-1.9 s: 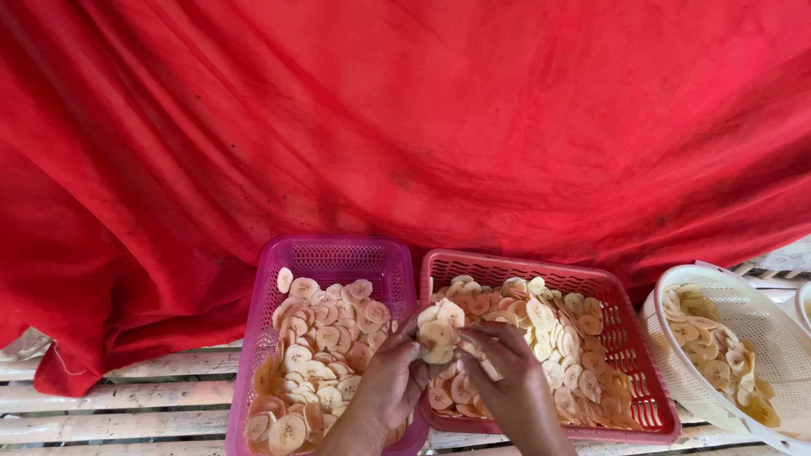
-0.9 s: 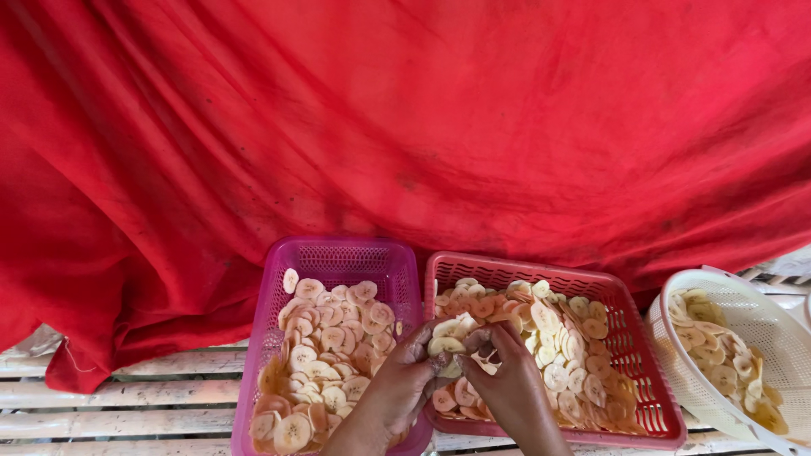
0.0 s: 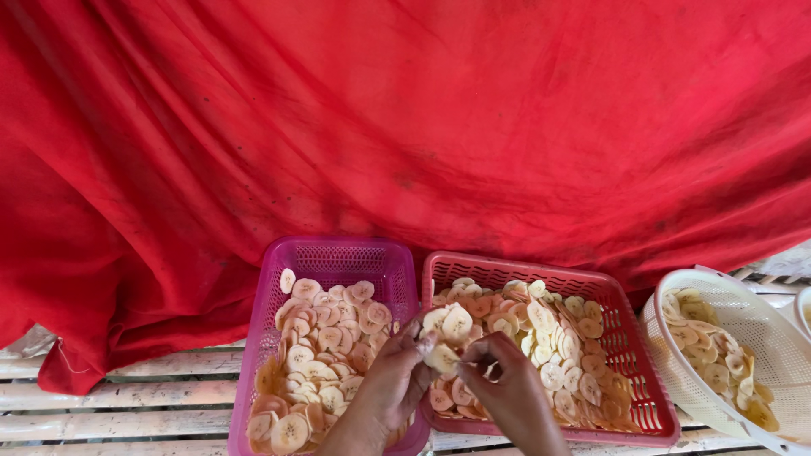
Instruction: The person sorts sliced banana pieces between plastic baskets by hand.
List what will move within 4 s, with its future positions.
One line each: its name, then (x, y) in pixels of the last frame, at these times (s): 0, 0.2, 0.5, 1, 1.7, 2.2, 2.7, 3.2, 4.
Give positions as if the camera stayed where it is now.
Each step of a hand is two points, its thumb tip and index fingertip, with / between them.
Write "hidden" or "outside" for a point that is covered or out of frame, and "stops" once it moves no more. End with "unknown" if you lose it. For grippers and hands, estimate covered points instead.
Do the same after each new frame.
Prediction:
clump of banana slices: (445, 334) (434, 328) (449, 338) (442, 339) (450, 365) (449, 365) (451, 363) (444, 364) (450, 361)
left hand: (429, 335)/(444, 310) (421, 331)/(430, 313) (450, 348)/(458, 320) (435, 336)/(445, 314) (456, 364)/(457, 350) (452, 358)/(458, 350) (452, 360)/(454, 357) (457, 359)/(455, 356) (452, 363)/(450, 318)
right hand: (465, 366)/(471, 360) (511, 345)/(515, 337) (458, 346)/(478, 316) (502, 341)/(507, 319) (466, 352)/(470, 341) (520, 325)/(518, 317) (542, 318)/(545, 315) (462, 356)/(455, 333) (468, 349)/(469, 336)

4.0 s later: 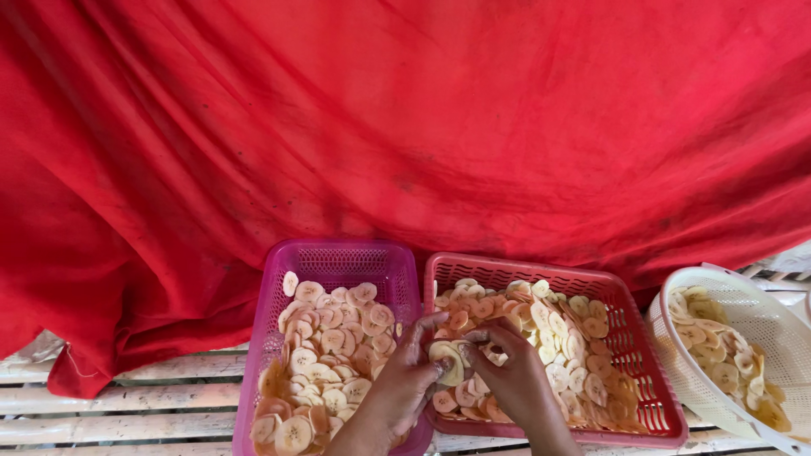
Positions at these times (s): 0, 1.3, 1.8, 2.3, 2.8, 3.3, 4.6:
clump of banana slices: (449, 361) (435, 338) (438, 339) (441, 339) (453, 342) hidden hidden
left hand: (450, 363)/(448, 318) (422, 341)/(427, 304) (422, 336)/(431, 309) (426, 338)/(438, 311) (441, 343)/(438, 316) (417, 327)/(421, 310) (273, 380)/(292, 364)
right hand: (466, 349)/(467, 336) (438, 367)/(443, 340) (521, 338)/(521, 328) (443, 364)/(452, 335) (577, 332)/(579, 324) (520, 349)/(516, 330) (567, 347)/(564, 330)

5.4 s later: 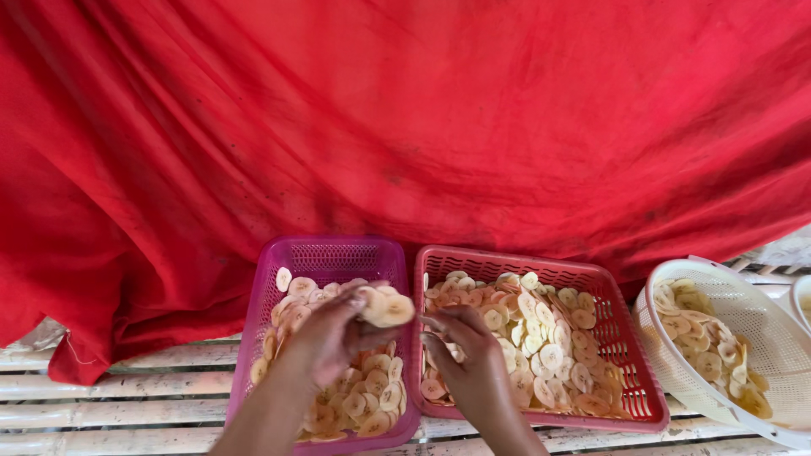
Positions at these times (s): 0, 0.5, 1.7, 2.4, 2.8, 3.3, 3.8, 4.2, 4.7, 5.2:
clump of banana slices: (384, 307) (447, 318) (460, 332) (466, 333) (465, 331) (468, 333) (465, 334) (465, 332) (456, 331) (457, 328)
left hand: (361, 292)/(383, 288) (421, 315)/(447, 301) (447, 325)/(460, 315) (445, 324)/(461, 320) (441, 320)/(454, 316) (446, 322)/(459, 321) (450, 333)/(456, 316) (449, 333)/(455, 316) (448, 332)/(454, 315) (438, 327)/(451, 310)
right hand: (425, 338)/(425, 317) (441, 336)/(451, 312) (468, 320)/(472, 313) (478, 318)/(482, 312) (532, 305)/(530, 298) (483, 316)/(484, 300) (565, 309)/(566, 298) (516, 328)/(515, 311) (514, 331)/(514, 313) (459, 354)/(462, 326)

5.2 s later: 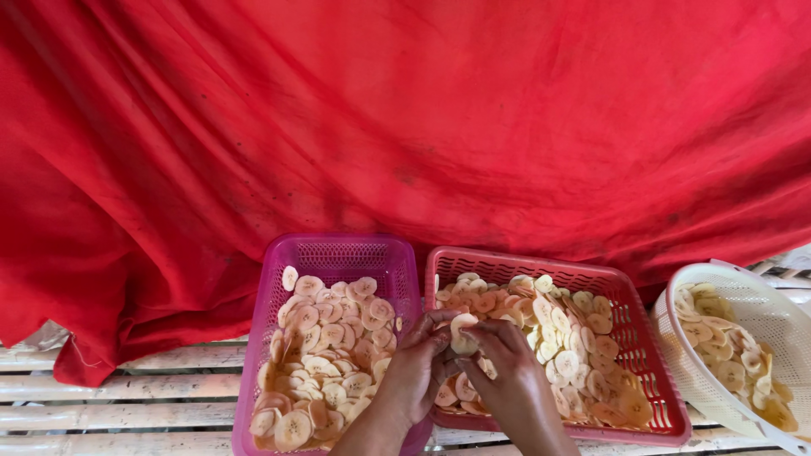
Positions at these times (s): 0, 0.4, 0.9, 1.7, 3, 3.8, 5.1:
clump of banana slices: (464, 334) (467, 336) (474, 342) (475, 340) (481, 344) (491, 359) hidden
left hand: (443, 332)/(457, 314) (447, 333)/(458, 320) (456, 353)/(469, 325) (450, 343)/(466, 323) (471, 353)/(473, 324) (480, 373)/(482, 326) (328, 376)/(332, 342)
right hand: (466, 362)/(469, 332) (487, 343)/(481, 329) (495, 341)/(499, 315) (552, 328)/(559, 315) (564, 323)/(565, 302) (495, 356)/(504, 342) (606, 342)/(606, 320)

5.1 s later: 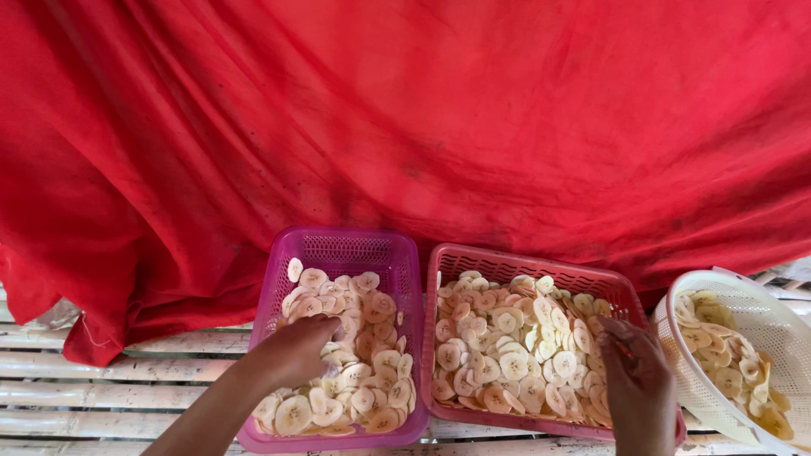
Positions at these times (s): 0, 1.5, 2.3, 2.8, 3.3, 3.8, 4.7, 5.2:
clump of banana slices: hidden (385, 300) (423, 319) (412, 313) (418, 313) (432, 319) stops
left hand: (330, 365)/(335, 333) (376, 284)/(390, 280) (412, 319)/(422, 300) (411, 318)/(419, 291) (416, 321)/(423, 296) (427, 328)/(433, 297) (434, 337)/(441, 307) (436, 338)/(440, 308)
right hand: (605, 342)/(605, 321) (436, 341)/(436, 315) (473, 322)/(470, 310) (434, 350)/(448, 322) (458, 347)/(465, 342) (456, 354)/(458, 317) (453, 360)/(456, 335) (467, 362)/(467, 338)

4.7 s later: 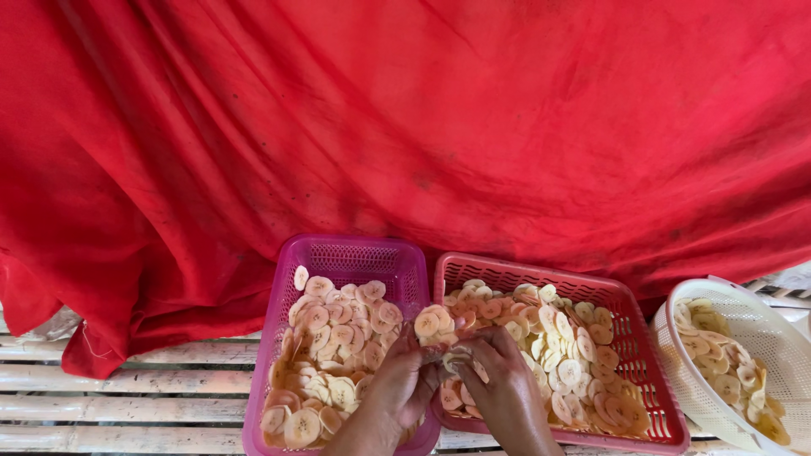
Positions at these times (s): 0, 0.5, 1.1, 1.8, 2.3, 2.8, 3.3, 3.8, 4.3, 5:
clump of banana slices: (440, 334) (438, 332) (443, 334) (442, 331) (449, 333) (462, 344) (462, 348) (466, 353) (460, 347) (441, 336)
left hand: (440, 345)/(445, 315) (441, 345)/(445, 315) (456, 356)/(446, 313) (443, 347)/(448, 313) (452, 350)/(458, 314) (456, 356)/(468, 333) (471, 368)/(480, 344) (477, 367)/(482, 333) (464, 356)/(469, 333) (448, 336)/(452, 327)
right hand: (460, 368)/(462, 343) (473, 370)/(472, 345) (526, 354)/(524, 335) (531, 346)/(532, 332) (487, 373)/(488, 364) (476, 363)/(472, 333) (473, 354)/(479, 335) (489, 353)/(490, 332) (542, 340)/(538, 319) (526, 322)/(523, 306)

